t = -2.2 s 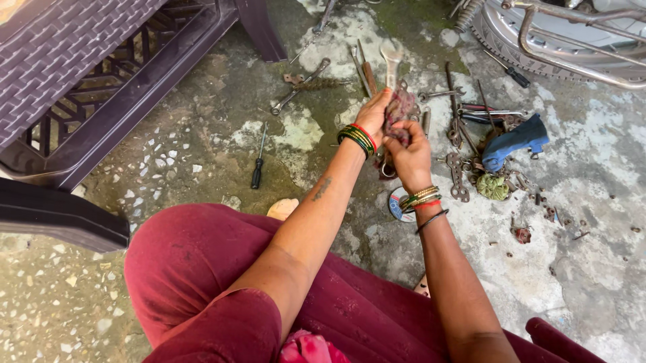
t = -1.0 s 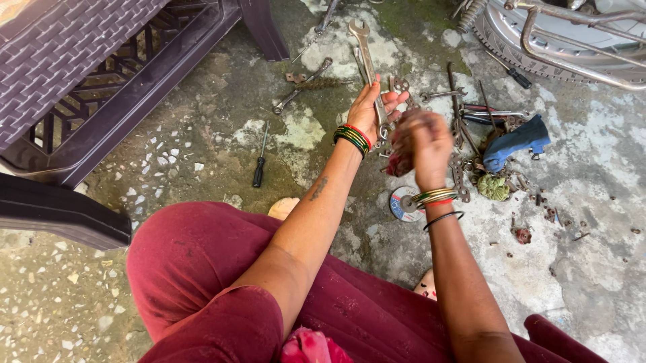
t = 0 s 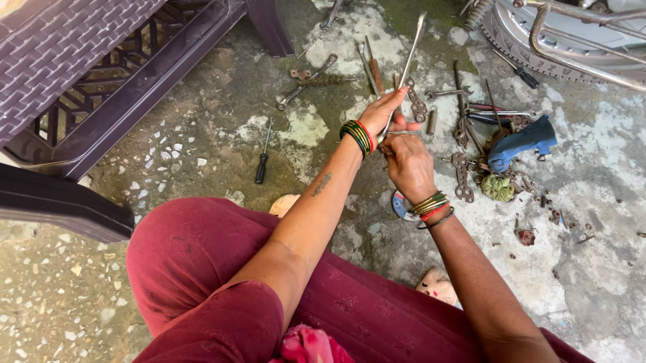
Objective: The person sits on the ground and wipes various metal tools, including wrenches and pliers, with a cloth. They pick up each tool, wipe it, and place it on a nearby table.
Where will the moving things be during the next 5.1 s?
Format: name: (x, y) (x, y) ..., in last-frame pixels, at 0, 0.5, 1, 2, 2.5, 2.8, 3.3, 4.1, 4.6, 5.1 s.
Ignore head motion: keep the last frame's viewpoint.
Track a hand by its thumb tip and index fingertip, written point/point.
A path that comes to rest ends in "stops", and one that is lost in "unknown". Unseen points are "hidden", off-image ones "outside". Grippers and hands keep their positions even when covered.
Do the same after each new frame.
large silver combination wrench: (403, 81) (396, 74) (402, 81) (418, 74) (414, 75) (405, 73) (398, 78) (436, 107) (439, 106) (430, 104)
dirty maroon cloth rag: (392, 153) (408, 157) (400, 130) (406, 127) (414, 137) (407, 147) (398, 145) (459, 83) (486, 86) hidden
left hand: (395, 88)/(407, 91) (393, 83)/(403, 93) (397, 93)/(412, 91) (409, 86)/(425, 85) (403, 87)/(422, 86) (398, 80)/(414, 82) (399, 78)/(404, 83) (411, 92)/(434, 116) (428, 104)/(441, 114) (417, 94)/(422, 124)
right hand: (391, 151)/(389, 142) (416, 138)/(419, 128) (404, 129)/(401, 118) (416, 126)/(403, 117) (419, 124)/(414, 108) (412, 141)/(399, 132) (402, 146)/(389, 136) (461, 95)/(453, 84) (482, 91)/(482, 74) (450, 101)/(439, 93)

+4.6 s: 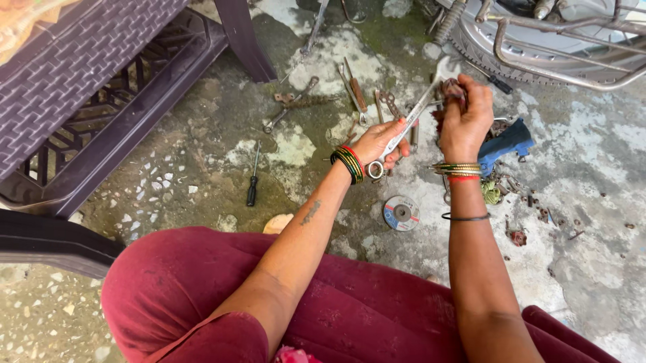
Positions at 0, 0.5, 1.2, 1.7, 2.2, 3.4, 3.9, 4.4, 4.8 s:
large silver combination wrench: (411, 119) (402, 118) (404, 133) (408, 136) (407, 146) (413, 131) (401, 124) (412, 139) (428, 136)
dirty maroon cloth rag: (450, 98) hidden hidden (445, 92) (435, 114) (438, 110) (397, 128) (408, 140) (384, 117)
left hand: (399, 119)/(414, 126) (388, 110)/(396, 137) (401, 139)/(409, 136) (400, 137)/(412, 142) (407, 142)/(408, 151) (410, 142)/(413, 127) (395, 110)/(400, 130) (411, 116)/(404, 102) (394, 110)/(386, 98)
right hand: (448, 102)/(445, 87) (419, 114)/(408, 107) (429, 117)/(422, 108) (450, 94)/(448, 81) (440, 118)/(436, 105) (442, 112)/(446, 100) (413, 111)/(403, 103) (429, 123)/(419, 119) (442, 121)/(430, 122)

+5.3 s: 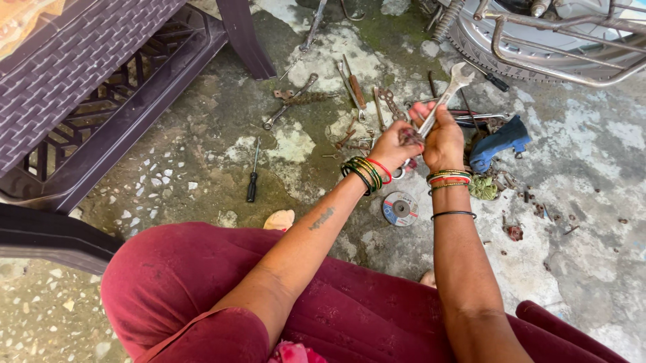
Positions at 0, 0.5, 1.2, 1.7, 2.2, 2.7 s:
large silver combination wrench: (430, 121) (400, 122) (354, 121) (387, 108) (368, 78) (310, 75)
dirty maroon cloth rag: (409, 138) (383, 96) (326, 80) (374, 159) (340, 224) (340, 224)
left hand: (423, 147)/(415, 133) (400, 96)/(384, 92) (336, 69)/(329, 66) (384, 105)/(377, 102) (366, 85)/(364, 70) (315, 77)/(319, 62)
right hand: (446, 107)/(434, 108) (403, 120)/(396, 128) (365, 150)/(356, 157) (394, 125)/(388, 133) (378, 107)/(373, 103) (326, 96)/(323, 93)

